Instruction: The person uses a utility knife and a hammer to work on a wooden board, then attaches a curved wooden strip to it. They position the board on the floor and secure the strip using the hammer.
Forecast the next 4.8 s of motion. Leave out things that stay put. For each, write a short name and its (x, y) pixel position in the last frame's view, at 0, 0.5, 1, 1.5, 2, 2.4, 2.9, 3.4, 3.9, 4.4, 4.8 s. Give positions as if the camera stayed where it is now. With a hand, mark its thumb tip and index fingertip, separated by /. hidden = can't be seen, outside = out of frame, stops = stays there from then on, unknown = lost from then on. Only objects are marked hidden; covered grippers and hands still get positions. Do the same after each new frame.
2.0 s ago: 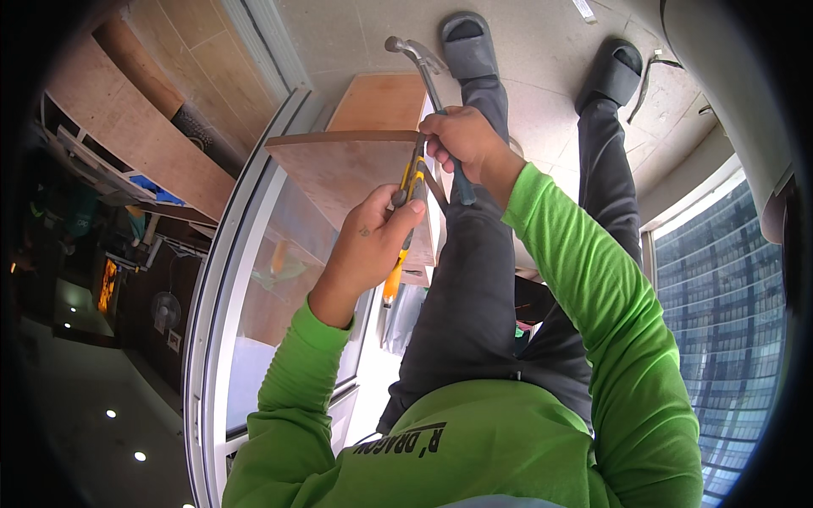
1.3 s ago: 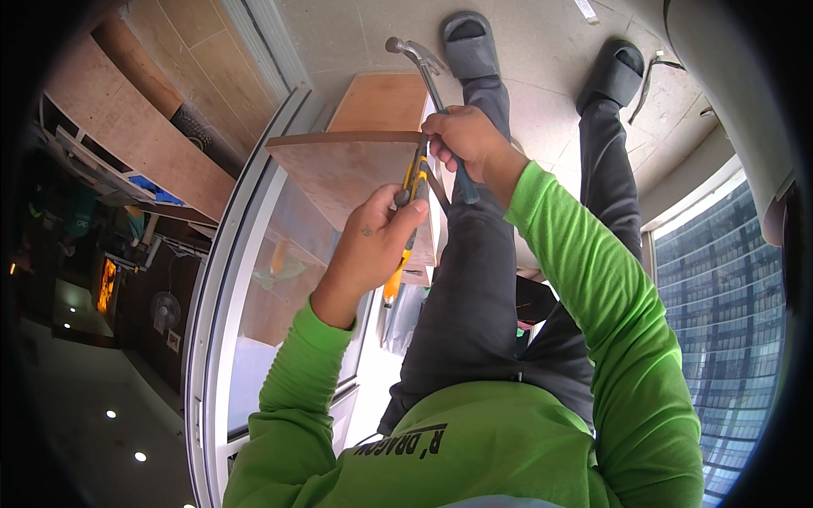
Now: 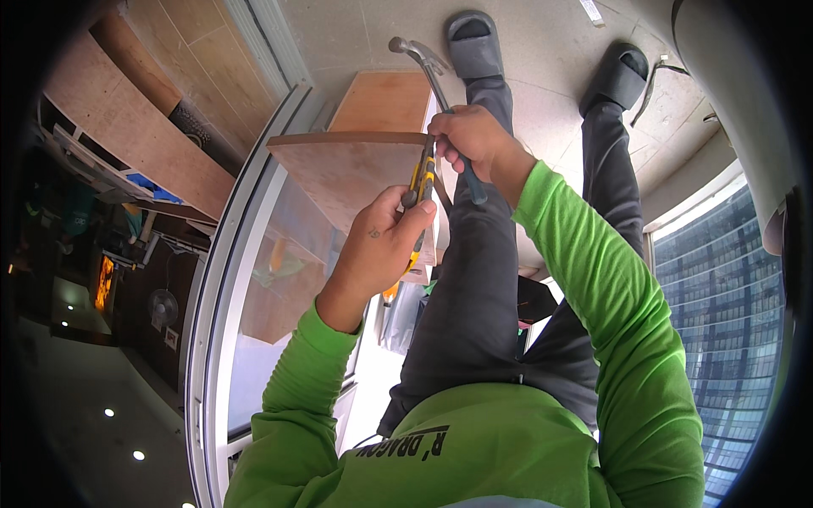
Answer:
claw hammer with blue grip: (443, 104) (442, 103) (514, 114) (503, 161) (503, 174) (518, 165) (508, 171) (506, 173) (519, 166) (587, 181) (658, 212)
yellow and black utility knife: (422, 182) (422, 181) (423, 179) (423, 179) (422, 179) (428, 182) (426, 182) (425, 183) (422, 184) (475, 219) (499, 305)
left hand: (428, 202)/(420, 208) (429, 201)/(420, 209) (432, 202)/(430, 207) (430, 202)/(428, 208) (429, 206)/(430, 207) (435, 207)/(434, 204) (432, 208)/(434, 209) (430, 209)/(433, 207) (430, 205)/(427, 208) (479, 250)/(471, 241) (506, 329)/(483, 317)
right hand: (429, 125)/(433, 133) (429, 125)/(433, 132) (504, 130)/(506, 149) (504, 193)/(508, 204) (503, 200)/(512, 215) (512, 192)/(516, 209) (505, 200)/(511, 216) (504, 202)/(511, 219) (511, 193)/(516, 209) (578, 201)/(579, 221) (648, 232)/(644, 249)

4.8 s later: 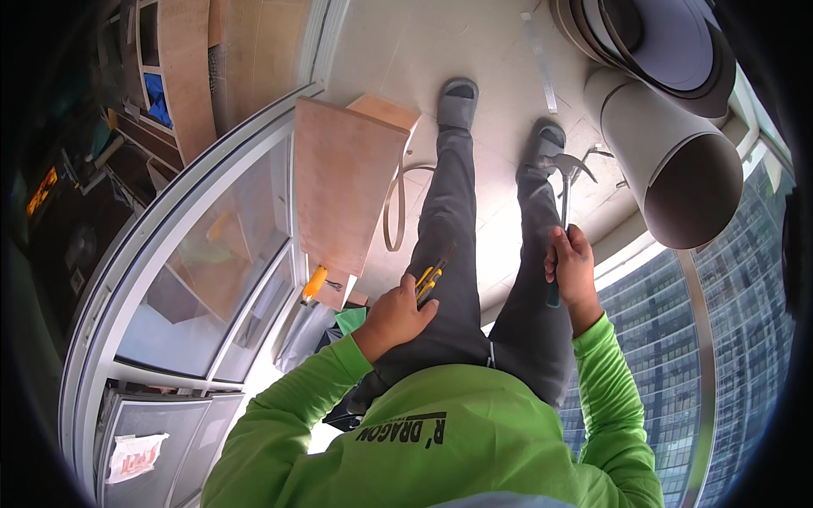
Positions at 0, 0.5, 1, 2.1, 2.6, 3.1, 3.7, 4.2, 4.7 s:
claw hammer with blue grip: (564, 213) (598, 243) (621, 271) (493, 193) (468, 160) (440, 129) (436, 126) stops
yellow and black utility knife: (427, 282) (434, 313) (265, 64) (396, 165) (398, 162) stops
left hand: (429, 304)/(411, 291) (434, 341)/(424, 311) (299, 98)/(274, 80) (409, 159)/(395, 174) stops
right hand: (555, 227)/(553, 241) (590, 256)/(589, 270) (611, 286)/(613, 299) (485, 199)/(481, 211) (451, 165)/(453, 175) (423, 133)/(426, 139) stops

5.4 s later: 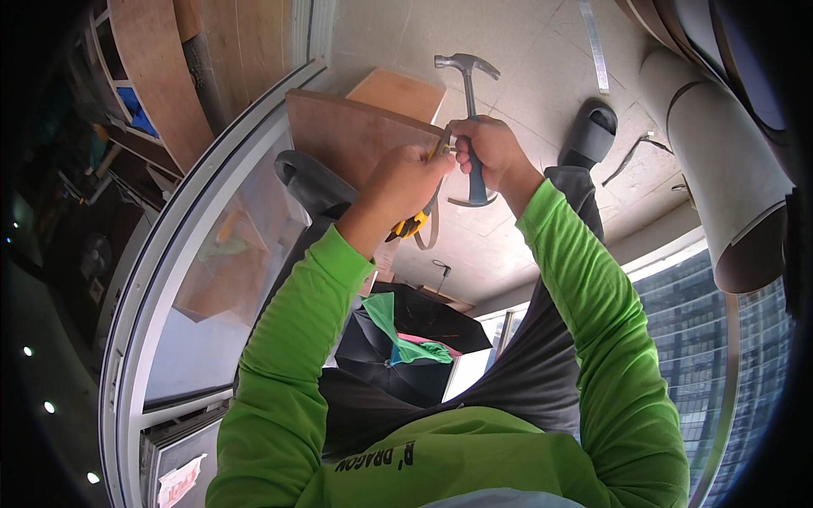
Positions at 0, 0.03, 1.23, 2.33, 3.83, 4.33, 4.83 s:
claw hammer with blue grip: (473, 114) (474, 114) (529, 163) (516, 168) (507, 167) stops
yellow and black utility knife: (432, 163) (432, 162) (419, 174) (427, 174) stops
right hand: (455, 125)/(456, 132) (456, 123)/(458, 132) (497, 180)/(499, 204) (502, 185)/(504, 208) (505, 184)/(506, 208) stops

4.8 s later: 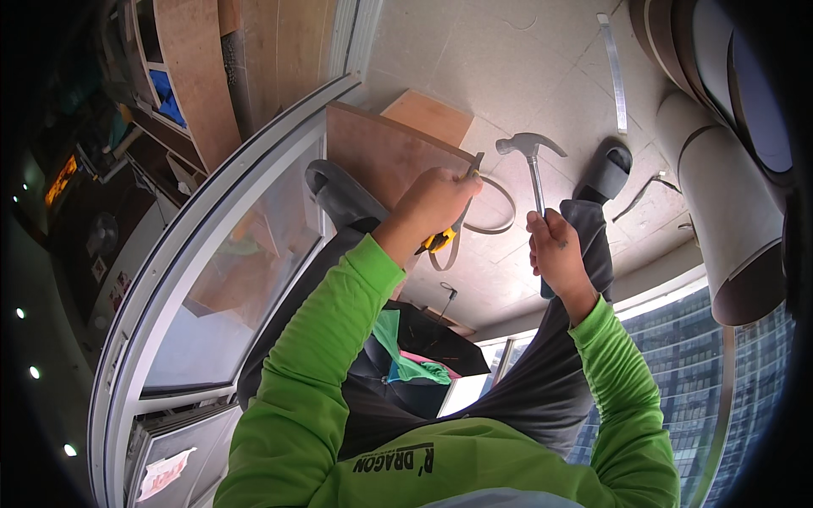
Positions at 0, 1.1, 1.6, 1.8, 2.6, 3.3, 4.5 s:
claw hammer with blue grip: (539, 199) (523, 205) (527, 203) (542, 199) (620, 125) (633, 116) (633, 116)
yellow and black utility knife: (459, 196) (456, 199) (459, 198) (461, 197) (507, 228) (560, 215) (581, 111)
left hand: (477, 179)/(460, 201) (475, 182)/(460, 202) (479, 178)/(463, 200) (479, 180)/(464, 204) (522, 241)/(500, 239) (570, 233)/(549, 226) (382, 164)/(344, 148)
right hand: (530, 213)/(531, 235) (522, 217)/(529, 239) (522, 216)/(526, 238) (533, 213)/(533, 235) (614, 134)/(616, 139) (574, 225)/(555, 228) (583, 125)/(591, 109)

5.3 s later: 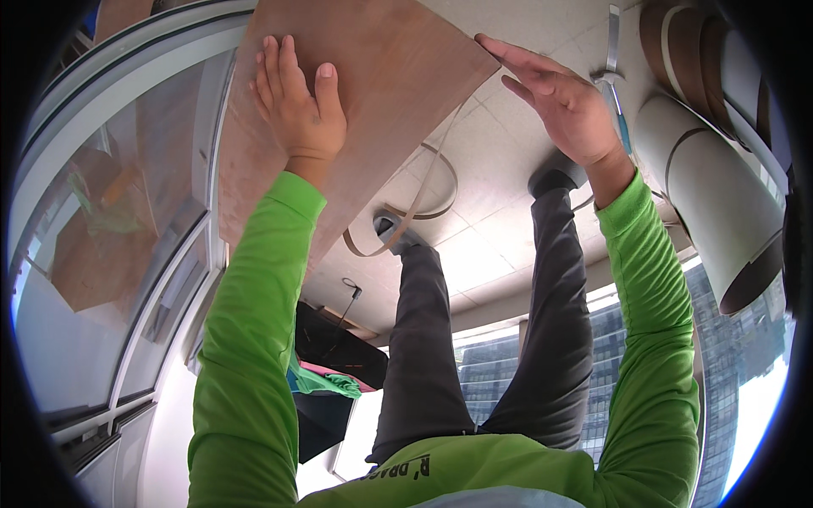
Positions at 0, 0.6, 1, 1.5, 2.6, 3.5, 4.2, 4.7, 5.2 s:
long curved wood-grain edging strip: (409, 216) (407, 217) (410, 214) (414, 210) (404, 198) (408, 202) (409, 216) (406, 222) (399, 228)
left hand: (328, 67)/(289, 39) (327, 68)/(290, 41) (328, 68)/(286, 40) (327, 74)/(282, 43) (313, 81)/(262, 53) (320, 81)/(273, 49) (335, 76)/(288, 42) (341, 77)/(291, 41) (352, 93)/(315, 62)
right hand: (531, 78)/(489, 42) (505, 74)/(496, 60) (504, 70)/(499, 64) (481, 77)/(488, 68) (466, 76)/(459, 66) (475, 88)/(473, 78) (491, 74)/(482, 74) (488, 74)/(480, 72) (493, 93)/(463, 55)

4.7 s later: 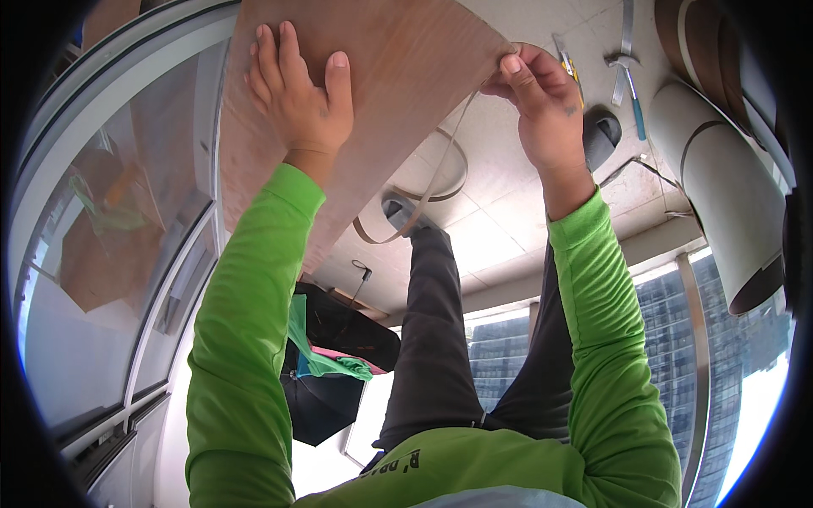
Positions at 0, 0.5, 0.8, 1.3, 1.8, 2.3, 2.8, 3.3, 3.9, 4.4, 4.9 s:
long curved wood-grain edging strip: (419, 210) (413, 215) (434, 177) (412, 176) (395, 187) (395, 185) (395, 184) (395, 181) (397, 181) (390, 189) (388, 172)
left hand: (346, 59)/(290, 24) (359, 77)/(317, 45) (447, 178)/(426, 160) (420, 162)/(415, 168) (409, 156)/(401, 174) (408, 157)/(401, 174) (408, 156)/(398, 175) (413, 158)/(397, 184) (410, 159)/(395, 185) (408, 162)/(392, 190) (401, 164)/(386, 193)
right hand: (506, 57)/(496, 53) (511, 76)/(480, 36) (511, 63)/(477, 35) (504, 56)/(482, 27) (504, 55)/(483, 27) (505, 56)/(486, 26) (500, 64)/(490, 24) (491, 77)/(492, 24) (464, 97)/(463, 60) (495, 74)/(494, 11) (492, 106)/(504, 54)

